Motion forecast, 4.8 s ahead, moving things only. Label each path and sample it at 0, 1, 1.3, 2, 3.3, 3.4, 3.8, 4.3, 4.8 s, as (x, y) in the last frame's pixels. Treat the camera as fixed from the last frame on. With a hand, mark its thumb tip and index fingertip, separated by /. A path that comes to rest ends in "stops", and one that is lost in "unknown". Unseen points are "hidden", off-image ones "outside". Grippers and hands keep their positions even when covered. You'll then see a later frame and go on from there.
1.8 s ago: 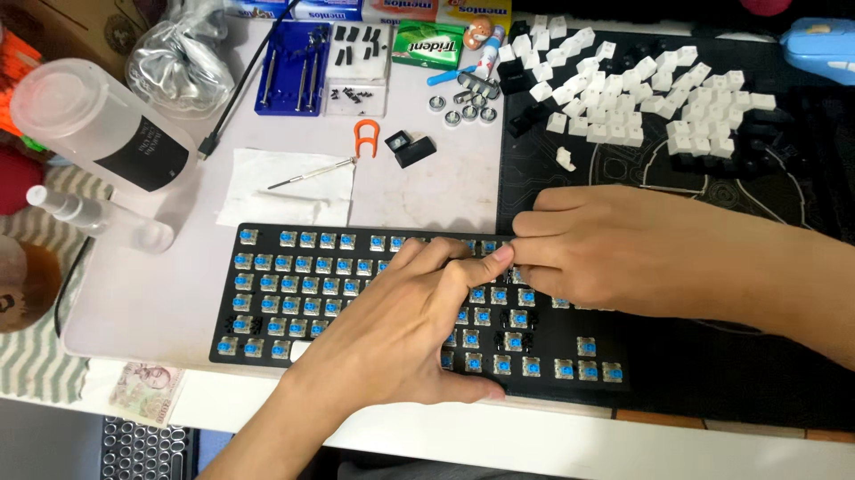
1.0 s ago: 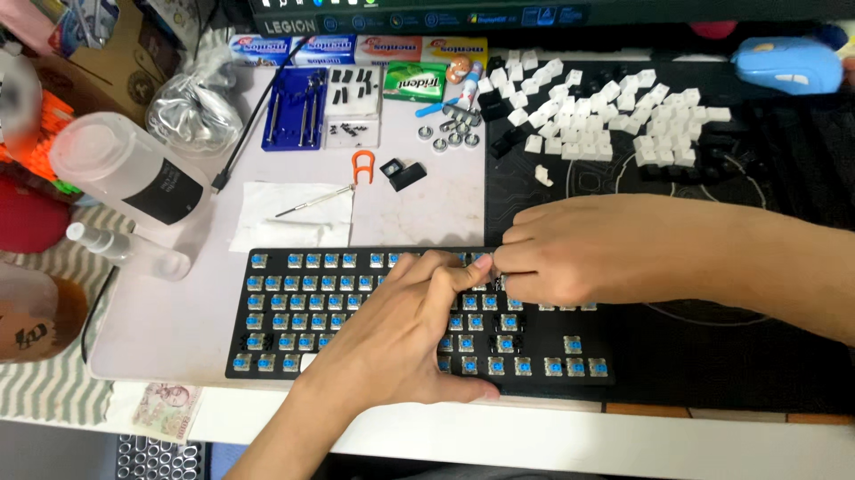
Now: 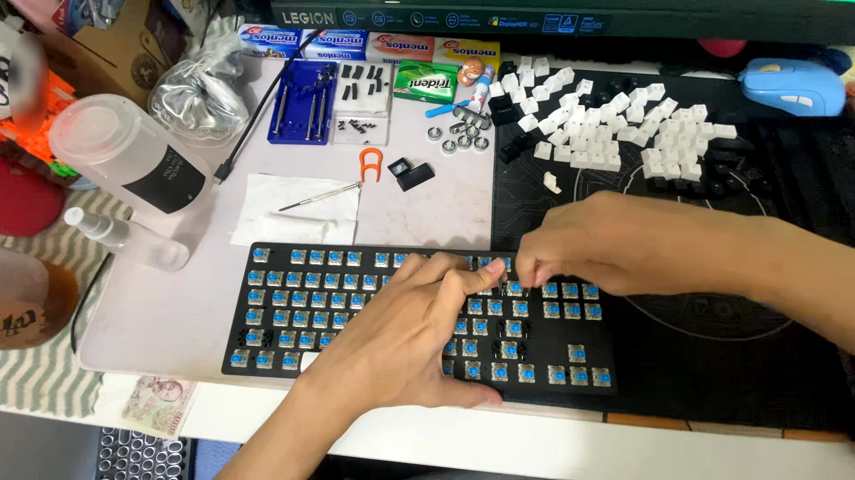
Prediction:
small silver precision screwdriver: hidden (650, 213) (627, 208) (562, 252) (530, 290) (537, 289) (546, 283) (559, 291) (575, 299)
left hand: (493, 404)/(489, 274) (497, 409)/(485, 266) (508, 390)/(491, 255) (502, 391)/(486, 252) (505, 394)/(482, 268) (503, 395)/(488, 255) (507, 398)/(474, 290) (503, 397)/(486, 273) (503, 392)/(486, 274)
right hand: (544, 265)/(534, 289) (664, 218)/(658, 203) (647, 224)/(638, 213) (552, 264)/(544, 259) (540, 279)/(531, 296) (544, 287)/(534, 297) (552, 279)/(539, 284) (552, 288)/(553, 291) (562, 297)/(558, 295)

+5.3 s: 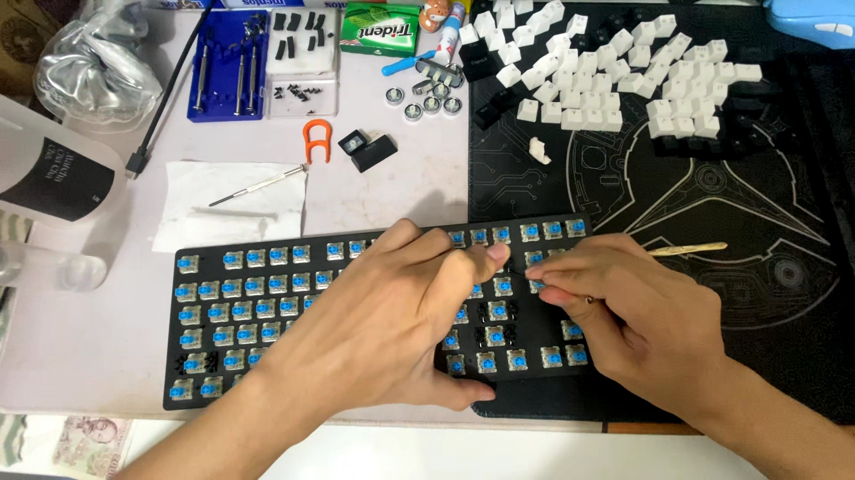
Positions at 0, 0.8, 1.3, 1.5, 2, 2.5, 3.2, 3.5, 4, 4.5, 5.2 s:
small silver precision screwdriver: (564, 287) (547, 280) (549, 280) (549, 280) (551, 281) (560, 289) (560, 294) stops
small silver precision screwdriver: hidden hidden (480, 267) (471, 274) hidden hidden hidden (459, 280) (458, 271) (458, 278) (463, 281)
left hand: (484, 402)/(478, 261) (495, 283)/(450, 282) (463, 271)/(459, 266) (459, 276)/(455, 262) (438, 269)/(435, 276) (450, 280)/(464, 258) (455, 291)/(438, 280) (453, 250)/(424, 300) (444, 277)/(418, 267) (449, 254)/(440, 298) (426, 280)/(409, 285)

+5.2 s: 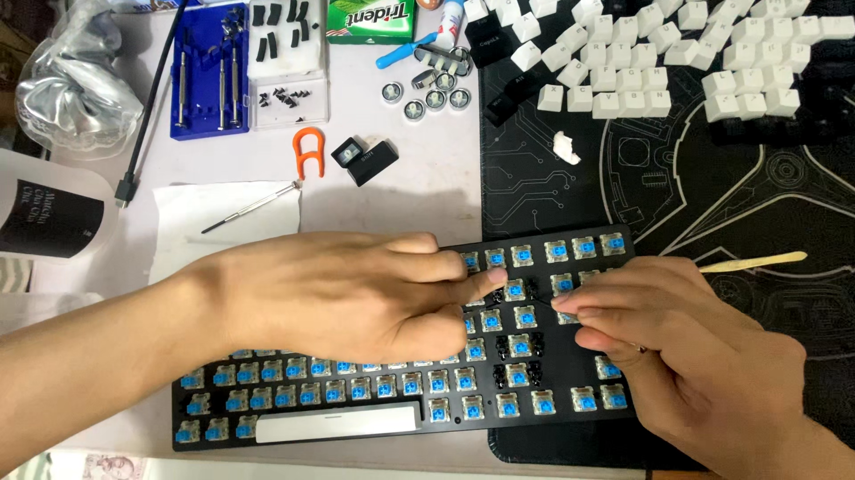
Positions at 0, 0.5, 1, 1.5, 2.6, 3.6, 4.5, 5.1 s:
small silver precision screwdriver: (596, 324) (589, 324) (583, 324) (589, 331) (584, 324) (584, 327) (657, 268) hidden
left hand: (437, 305)/(417, 313) (449, 320)/(429, 342) (460, 322)/(427, 336) (445, 317)/(461, 297) (449, 308)/(458, 302) (459, 306)/(435, 337) (500, 335)/(452, 308) (492, 280)/(445, 276)
right hand: (589, 328)/(577, 322) (593, 333)/(575, 333) (601, 336)/(574, 344) (598, 330)/(577, 339) (600, 335)/(570, 329) (598, 328)/(571, 342) (656, 273)/(631, 277) (560, 318)/(554, 267)

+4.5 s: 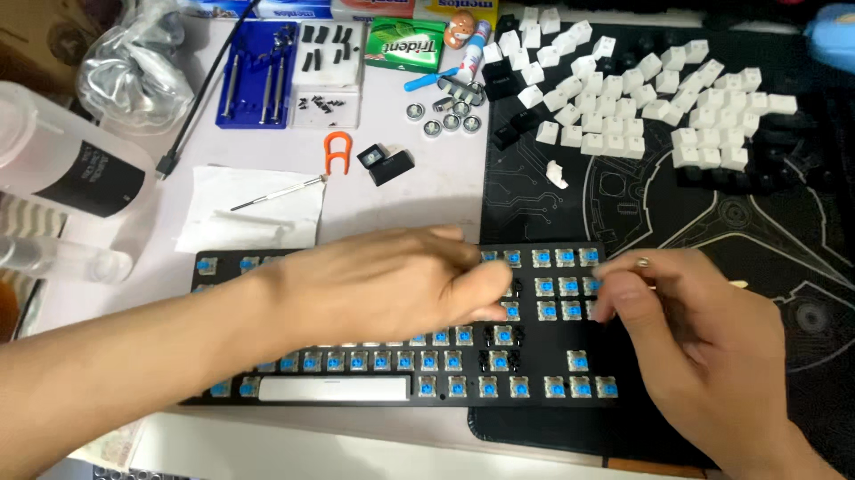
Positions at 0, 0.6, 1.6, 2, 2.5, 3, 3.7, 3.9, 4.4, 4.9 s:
small silver precision screwdriver: (624, 276) hidden (560, 255) (573, 266) (571, 261) (573, 260) (568, 256) (562, 262) (530, 271) (597, 248)
left hand: (490, 322)/(453, 291) (489, 271)/(449, 266) (469, 294)/(493, 282) (486, 278)/(495, 282) (494, 279)/(505, 236) (500, 276)/(503, 240) (497, 275)/(503, 241) (499, 276)/(505, 239) (498, 275)/(502, 245) (472, 262)/(496, 234)
right hand: (623, 279)/(603, 283) (543, 307)/(541, 264) (569, 247)/(549, 246) (588, 256)/(568, 237) (587, 254)/(568, 243) (583, 259)/(568, 253) (575, 256)/(566, 247) (560, 269)/(560, 257) (526, 284)/(528, 266) (597, 255)/(606, 232)

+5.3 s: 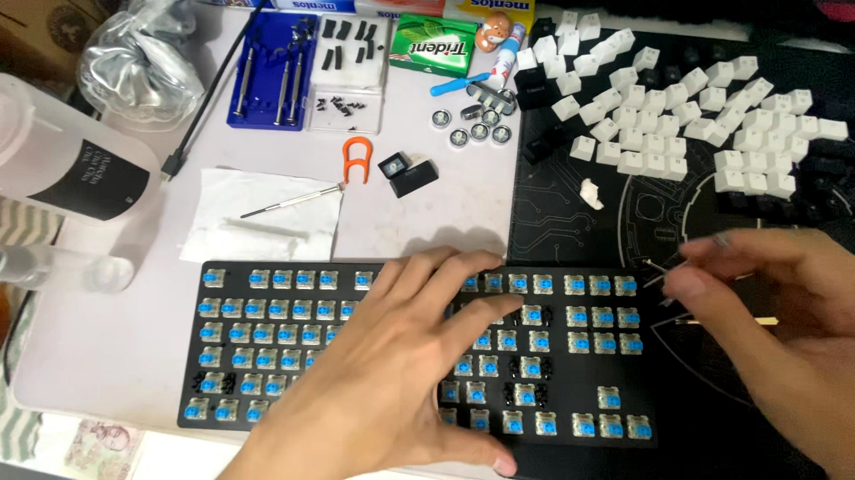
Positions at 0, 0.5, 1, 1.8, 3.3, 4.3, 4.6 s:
black mechanical keyboard with blue switches: (421, 351) (421, 351) (421, 351) (421, 351) (421, 351) (414, 367) (411, 360)
gold metal tweezers: (727, 321) (727, 321) (638, 321) (551, 314) (618, 287) (730, 243) (733, 243)
left hand: (513, 477)/(519, 302) (511, 464)/(512, 305) (523, 459)/(478, 309) (512, 453)/(477, 397) (501, 453)/(467, 276) (487, 454)/(469, 286) (487, 451)/(466, 282)
right hand: (681, 278)/(703, 247) (737, 312)/(721, 285) (653, 351)/(631, 316) (573, 332)/(554, 313) (643, 293)/(628, 284) (720, 237)/(717, 223) (725, 240)/(716, 229)

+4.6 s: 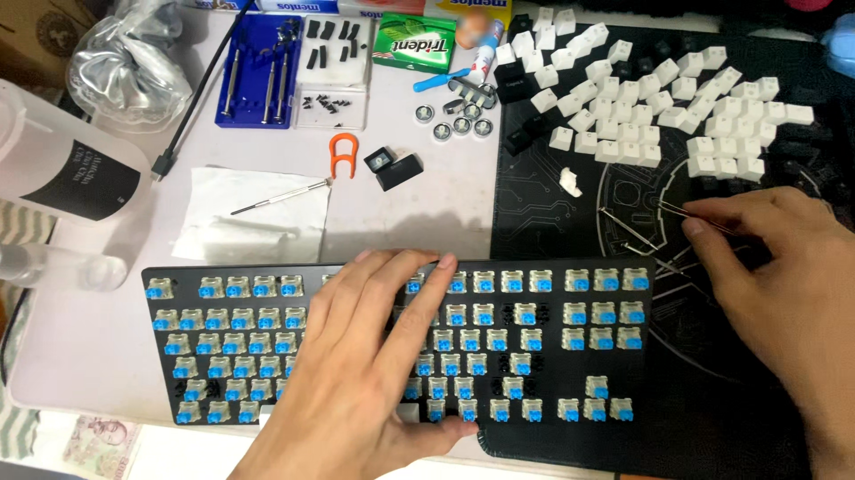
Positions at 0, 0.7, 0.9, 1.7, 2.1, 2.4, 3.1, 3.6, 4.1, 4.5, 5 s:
small silver precision screwdriver: (656, 260) (651, 255) (646, 259) (566, 301) (539, 299) (540, 302) (543, 310) (560, 310) (709, 260) (654, 295) (654, 295)
small silver precision screwdriver: (628, 228) (628, 228) (628, 228) (628, 228) (628, 228) (628, 228) (628, 228) (628, 228) (628, 228) (631, 223) (564, 255)
left hand: (475, 429)/(448, 263) (472, 426)/(461, 246) (478, 426)/(456, 252) (507, 436)/(496, 394) (486, 415)/(493, 397) (487, 415)/(495, 399) (486, 413)/(494, 403) (493, 414)/(496, 398) (490, 412)/(495, 386) (477, 411)/(490, 384) (488, 420)/(492, 392)
right hand: (697, 220)/(689, 209) (657, 269)/(661, 242) (657, 272)/(659, 261) (582, 304)/(569, 290) (546, 305)/(536, 293) (540, 302)/(508, 291) (565, 312)/(556, 307) (579, 308)/(562, 296) (691, 262)/(703, 258) (654, 230)/(652, 210) (561, 278)/(554, 201)

